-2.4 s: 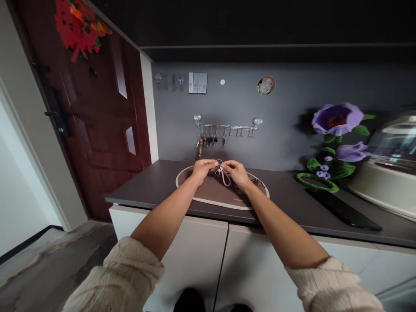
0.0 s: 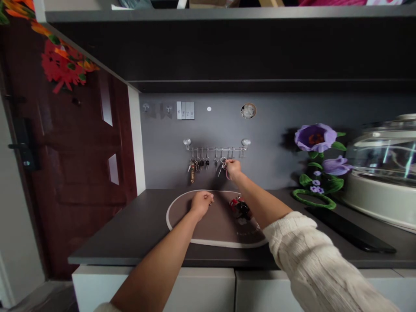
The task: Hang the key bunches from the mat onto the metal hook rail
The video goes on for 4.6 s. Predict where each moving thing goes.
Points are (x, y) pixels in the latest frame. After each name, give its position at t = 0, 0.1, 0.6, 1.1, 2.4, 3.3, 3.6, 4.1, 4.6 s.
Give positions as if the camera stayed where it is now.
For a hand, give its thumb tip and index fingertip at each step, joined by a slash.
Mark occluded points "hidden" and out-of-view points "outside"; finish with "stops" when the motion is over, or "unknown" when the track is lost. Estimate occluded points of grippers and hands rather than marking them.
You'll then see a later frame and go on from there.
key bunch with red tag: (234, 204) (234, 204) (234, 204) (234, 204) (231, 206) (228, 202) (230, 200) (232, 194) (232, 175)
left hand: (212, 195)/(214, 199) (212, 195)/(214, 199) (214, 199)/(215, 201) (225, 202)/(226, 199) (223, 194)/(225, 196) (224, 190)/(224, 191) (227, 188)/(226, 189) (222, 189)/(223, 190) (221, 192)/(223, 196)

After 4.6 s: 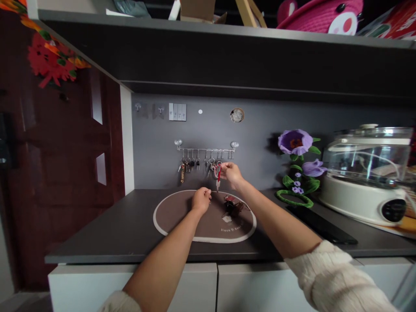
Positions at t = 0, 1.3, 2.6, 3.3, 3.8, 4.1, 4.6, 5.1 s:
left hand: (209, 191)/(211, 195) (211, 192)/(212, 196) (225, 206)/(227, 206) (220, 199)/(221, 201) (215, 193)/(216, 194) (214, 190)/(215, 192) (216, 188)/(217, 190) (218, 188)/(219, 189)

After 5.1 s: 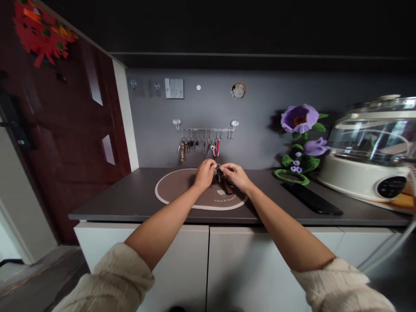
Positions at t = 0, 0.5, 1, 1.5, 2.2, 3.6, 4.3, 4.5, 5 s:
key bunch with brown leather strap: (223, 179) (224, 174) (227, 152) (225, 147) (223, 146) (221, 150) stops
left hand: (215, 165)/(217, 166) (213, 163)/(215, 164) (209, 164)/(211, 165) (207, 164)/(210, 167) (207, 164)/(210, 167) (217, 170)/(219, 171) (223, 181)/(224, 180) (223, 180)/(224, 180) (217, 170)/(220, 172)
right hand: (221, 168)/(220, 169) (226, 160)/(224, 160) (228, 141)/(229, 143) (227, 138)/(226, 137) (225, 140)/(225, 139) (229, 160)/(229, 160) (230, 174)/(230, 175) (230, 173)/(229, 174) (226, 173)/(227, 171)

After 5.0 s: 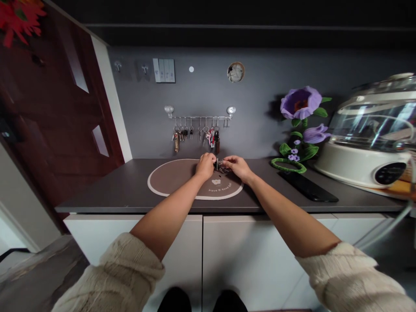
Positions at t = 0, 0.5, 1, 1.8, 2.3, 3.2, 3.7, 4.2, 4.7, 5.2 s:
black key bunch with pale tag: (218, 166) (221, 165) (224, 163) (227, 152) (229, 134) (225, 134) stops
right hand: (222, 162)/(223, 161) (222, 161)/(224, 160) (226, 156)/(228, 157) (228, 142)/(227, 144) (231, 125)/(230, 127) (230, 128)/(228, 127) (229, 130)/(227, 130) unknown

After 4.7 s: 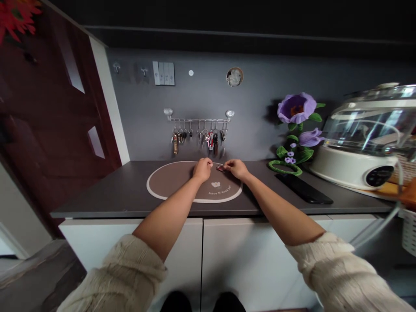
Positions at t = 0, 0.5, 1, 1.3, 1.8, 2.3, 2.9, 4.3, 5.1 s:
key with small red fob: (222, 168) (220, 168) (220, 167) (218, 166) (217, 163) (229, 154) (232, 134) (227, 135) (227, 135)
left hand: (211, 164)/(212, 165) (208, 165)/(211, 165) (205, 165)/(209, 165) (207, 165)/(210, 164) (210, 162)/(212, 161) (213, 162)/(215, 163) (215, 162)/(216, 164) (207, 164)/(192, 139) (183, 175)/(167, 147)
right hand: (223, 166)/(223, 167) (218, 169)/(217, 168) (216, 168)/(217, 168) (218, 165)/(217, 166) (219, 157)/(219, 158) (229, 147)/(229, 149) (232, 125)/(232, 128) (219, 156)/(232, 137) (213, 172)/(220, 148)

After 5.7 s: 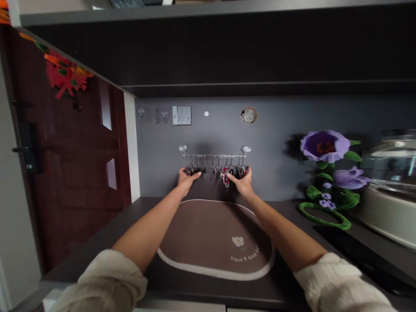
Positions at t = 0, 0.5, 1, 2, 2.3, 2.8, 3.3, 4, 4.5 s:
key bunch with pink loop: (222, 175) (222, 175) (222, 175) (222, 175) (222, 175) (222, 175) (226, 178) (215, 209) (202, 235)
key bunch with red tag: (227, 177) (224, 176) (232, 174) (225, 214) (222, 230) stops
key bunch with brown leather strap: (232, 173) (230, 174) (237, 169) (239, 212) (240, 230) stops
black key bunch with pale tag: (239, 172) (236, 173) (242, 167) (237, 214) (234, 234) (234, 234) (234, 234) (234, 234) hidden
key with small red fob: (244, 172) (244, 172) (244, 172) (244, 172) (244, 172) (242, 172) (245, 170) (245, 210) (258, 234)
key bunch with wooden charm: (188, 172) (201, 176) (197, 171) (190, 210) (175, 230) hidden hidden hidden (169, 235)
black-headed key bunch: (196, 171) (195, 169) (193, 161) (196, 201) (189, 224) stops
small black-headed key: (204, 171) (201, 169) (200, 163) (201, 200) (196, 222) stops
silver key bunch: (214, 172) (214, 172) (214, 172) (214, 172) (214, 172) (213, 172) (216, 169) (211, 196) hidden
left hand: (200, 173)/(187, 167) (206, 167)/(194, 167) (202, 159)/(191, 156) (205, 197)/(198, 189) (197, 217)/(187, 214) (220, 176)/(214, 170) (224, 167)/(224, 169) (218, 201)/(218, 202) (225, 201)/(215, 204)

